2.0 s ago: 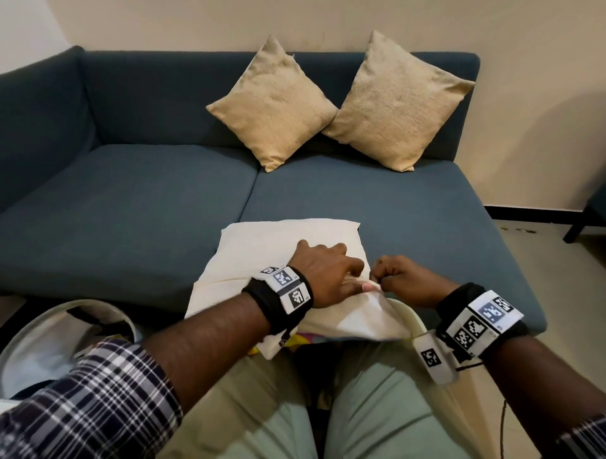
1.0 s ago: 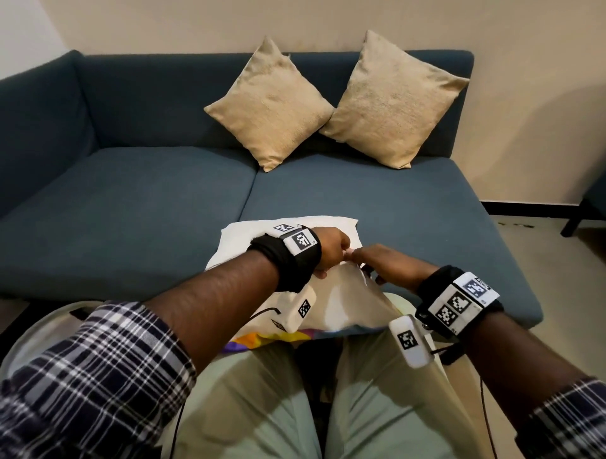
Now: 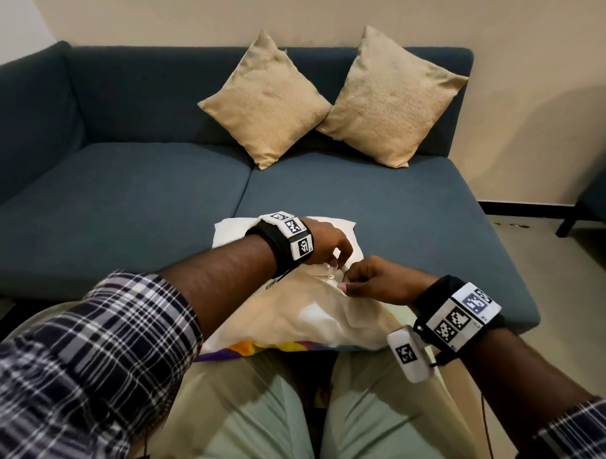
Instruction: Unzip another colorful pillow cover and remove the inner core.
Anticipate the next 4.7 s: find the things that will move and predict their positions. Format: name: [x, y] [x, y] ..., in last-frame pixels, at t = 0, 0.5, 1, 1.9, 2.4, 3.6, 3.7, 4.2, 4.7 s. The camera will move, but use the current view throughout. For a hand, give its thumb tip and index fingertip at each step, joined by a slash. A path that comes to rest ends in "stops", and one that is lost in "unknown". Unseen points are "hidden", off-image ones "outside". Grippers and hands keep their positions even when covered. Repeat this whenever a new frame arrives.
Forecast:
colorful pillow cover with cream back: [298, 293] [295, 298] [285, 295] [282, 297] [282, 280] [283, 275] [283, 273] [302, 253] [278, 243]
white inner pillow core: hidden hidden [318, 286] [295, 279] [282, 283] [240, 310] [240, 310] [233, 273] [243, 201]
left hand: [337, 262]/[339, 264] [337, 260]/[335, 261] [324, 248]/[323, 233] [272, 284]/[271, 258] [259, 320]/[247, 342] [216, 336]/[206, 300] [220, 352]/[204, 300] [213, 311]/[212, 252] [242, 240]/[218, 195]
right hand: [338, 288]/[356, 300] [324, 282]/[347, 296] [314, 305]/[326, 318] [295, 254]/[313, 237] [305, 218]/[311, 228] [258, 342]/[263, 306] [255, 343]/[262, 298] [236, 300]/[241, 246] [255, 199]/[255, 197]

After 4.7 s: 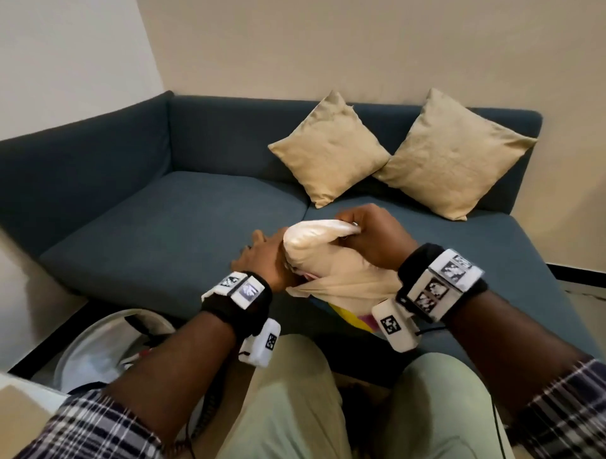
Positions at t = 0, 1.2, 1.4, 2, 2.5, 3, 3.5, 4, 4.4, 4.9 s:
colorful pillow cover with cream back: [346, 284] [346, 273] [347, 277] [344, 274] [356, 277] [359, 291] [334, 284] [333, 259] [316, 259] [307, 266]
white inner pillow core: [317, 241] [363, 227] [360, 230] [368, 214] [340, 217] [354, 243] [373, 230] [383, 199] [409, 202] [433, 210]
left hand: [311, 276]/[293, 232] [340, 224]/[353, 207] [329, 221]/[335, 208] [328, 227]/[352, 188] [376, 185]/[371, 191] [395, 223]/[380, 189] [311, 248]/[303, 217] [308, 247]/[278, 200] [276, 218]/[274, 218] [189, 209]/[201, 225]
right hand: [331, 241]/[331, 239] [399, 262]/[400, 243] [417, 291]/[418, 272] [415, 245]/[430, 225] [387, 260]/[400, 254] [372, 240]/[378, 216] [339, 262]/[340, 191] [389, 200]/[391, 185] [411, 207]/[415, 197] [474, 197]/[475, 189]

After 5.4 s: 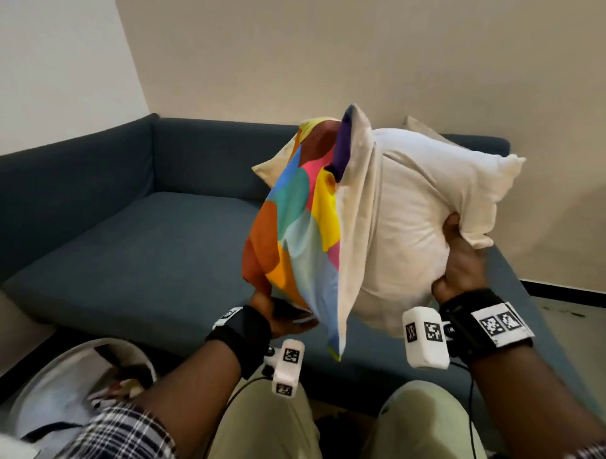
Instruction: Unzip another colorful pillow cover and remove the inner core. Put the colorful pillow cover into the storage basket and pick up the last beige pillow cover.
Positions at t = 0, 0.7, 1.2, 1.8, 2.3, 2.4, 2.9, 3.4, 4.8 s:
colorful pillow cover with cream back: [308, 227] [266, 247] [262, 291] [254, 288] [254, 287] [256, 286] [213, 282] [87, 342] [126, 406]
white inner pillow core: [417, 222] [413, 250] [398, 253] [369, 281] [412, 276] [406, 276] [417, 285] stops
left hand: [283, 273]/[309, 288] [176, 257]/[164, 261] [265, 290]/[243, 282] [284, 341]/[268, 310] [265, 301]/[267, 298] [257, 295]/[258, 290] [203, 296]/[193, 282] [72, 370]/[57, 372] outside/[5, 356]
right hand: [457, 206]/[451, 215] [502, 216]/[502, 225] [465, 250]/[460, 264] [394, 295]/[412, 278] [452, 276]/[466, 276] [443, 277]/[456, 263] [224, 285]/[215, 279] [81, 363]/[99, 315] [26, 430]/[42, 381]

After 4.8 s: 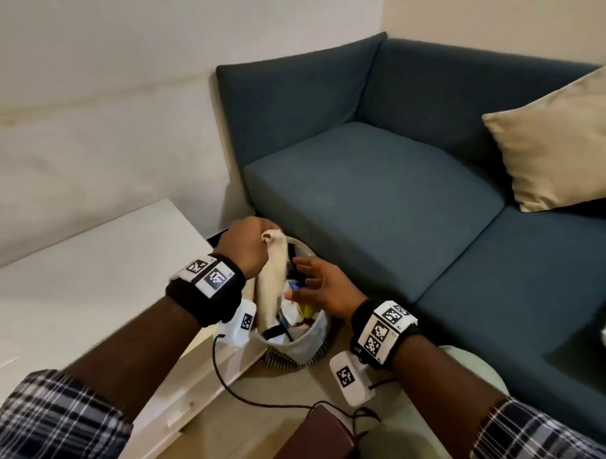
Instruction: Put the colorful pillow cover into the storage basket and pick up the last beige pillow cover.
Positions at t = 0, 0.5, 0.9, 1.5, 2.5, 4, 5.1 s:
beige pillow cover: [272, 279] [557, 296] outside outside outside outside outside
left hand: [263, 242]/[278, 231] [485, 235]/[498, 211] outside outside/[561, 437] [558, 295]/[570, 291] outside outside
right hand: [285, 294]/[291, 261] [561, 288]/[555, 277] outside outside outside outside outside

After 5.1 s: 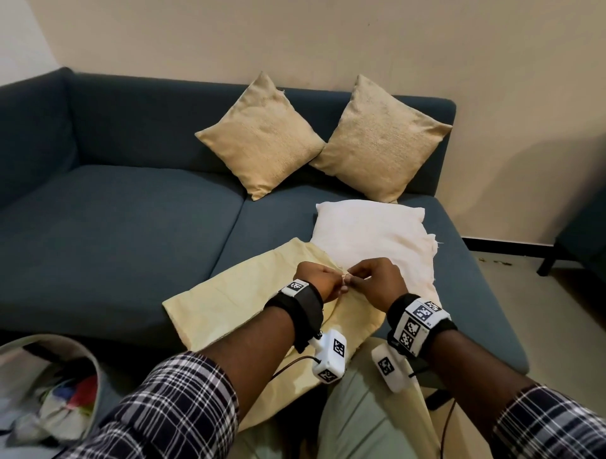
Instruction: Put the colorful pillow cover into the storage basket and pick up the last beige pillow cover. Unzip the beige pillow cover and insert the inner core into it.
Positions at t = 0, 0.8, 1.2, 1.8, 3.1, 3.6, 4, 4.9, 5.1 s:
white inner pillow core: [379, 241] [379, 241] [379, 241] [379, 241] [363, 238] [362, 283] [355, 289] [255, 374] [249, 363]
beige pillow cover: [270, 308] [309, 296] [296, 303] [241, 247] [215, 280] [201, 277] stops
left hand: [344, 283]/[345, 282] [212, 318]/[216, 308] [228, 324]/[217, 331] [160, 236]/[172, 222] [249, 292]/[246, 293] [288, 255]/[285, 280] [331, 299]/[300, 290] [210, 357]/[207, 350] [211, 356]/[212, 353]
right hand: [345, 278]/[348, 277] [403, 259]/[412, 262] [386, 278]/[382, 284] [327, 217]/[329, 209] [351, 253]/[344, 258] [351, 278]/[338, 281] [397, 250]/[422, 243] [285, 310]/[288, 309] [255, 301]/[266, 283]

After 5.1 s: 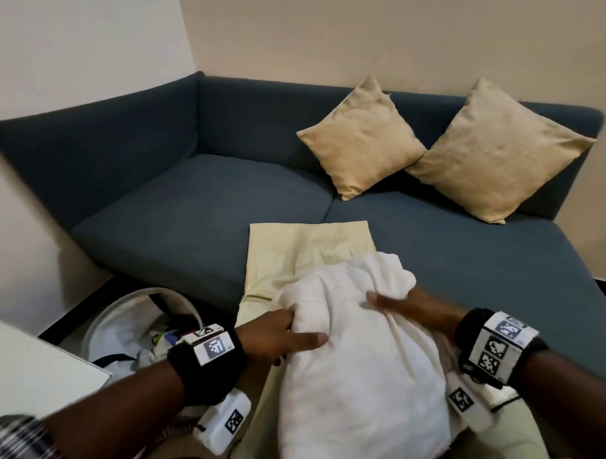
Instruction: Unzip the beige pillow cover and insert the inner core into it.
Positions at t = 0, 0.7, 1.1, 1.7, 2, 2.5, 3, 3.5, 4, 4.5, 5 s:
white inner pillow core: [360, 355] [351, 357] [352, 354] [350, 344] [351, 346] [379, 331] [372, 323] [386, 329] [404, 336] [403, 340] [395, 339]
beige pillow cover: [303, 256] [313, 251] [315, 249] [324, 230] [337, 234] [371, 233] [369, 241] [383, 237] [378, 240] [382, 243] [382, 244]
left hand: [331, 340]/[320, 338] [345, 285]/[341, 285] [343, 274]/[337, 272] [371, 229]/[368, 230] [383, 243]/[379, 237] [308, 245]/[315, 235] [308, 270]/[305, 267] [395, 250]/[397, 249] [444, 268]/[434, 268] [455, 284]/[446, 273] [447, 276]/[445, 281]
right hand: [369, 297]/[372, 283] [374, 333]/[372, 317] [376, 323]/[375, 312] [379, 309]/[367, 282] [372, 305]/[361, 275] [427, 281]/[420, 267] [424, 270]/[426, 284] [467, 249]/[462, 258] [444, 274]/[443, 285] [450, 282]/[454, 278] [443, 301]/[438, 293]

